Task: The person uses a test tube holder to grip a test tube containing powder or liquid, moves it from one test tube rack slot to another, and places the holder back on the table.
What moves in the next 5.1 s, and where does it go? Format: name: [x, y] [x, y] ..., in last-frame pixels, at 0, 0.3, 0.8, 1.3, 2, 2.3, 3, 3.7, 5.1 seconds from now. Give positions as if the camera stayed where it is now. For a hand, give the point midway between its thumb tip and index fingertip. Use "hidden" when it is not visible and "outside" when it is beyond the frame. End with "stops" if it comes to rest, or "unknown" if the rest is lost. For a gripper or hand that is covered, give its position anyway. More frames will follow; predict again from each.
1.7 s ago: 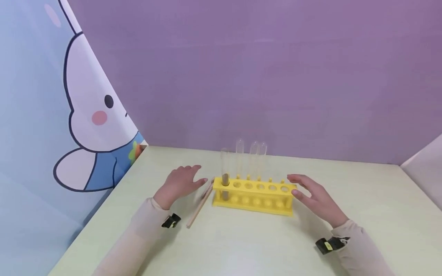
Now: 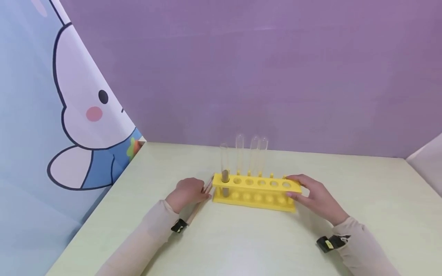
wooden test tube holder: [206, 192] [206, 190] [205, 188] [207, 183] [203, 166] [201, 163] [197, 147] [201, 141] [208, 144]
left hand: [204, 196] [203, 197] [201, 195] [200, 190] [196, 174] [194, 167] [189, 158] [191, 153] [196, 157]

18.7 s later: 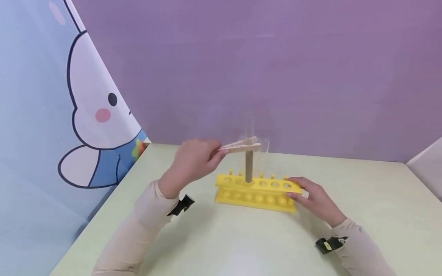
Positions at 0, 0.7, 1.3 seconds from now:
wooden test tube holder: [233, 147] [242, 151] [247, 150]
glass test tube with brown powder: [249, 151] [257, 155] [262, 155]
left hand: [219, 156] [227, 159] [232, 159]

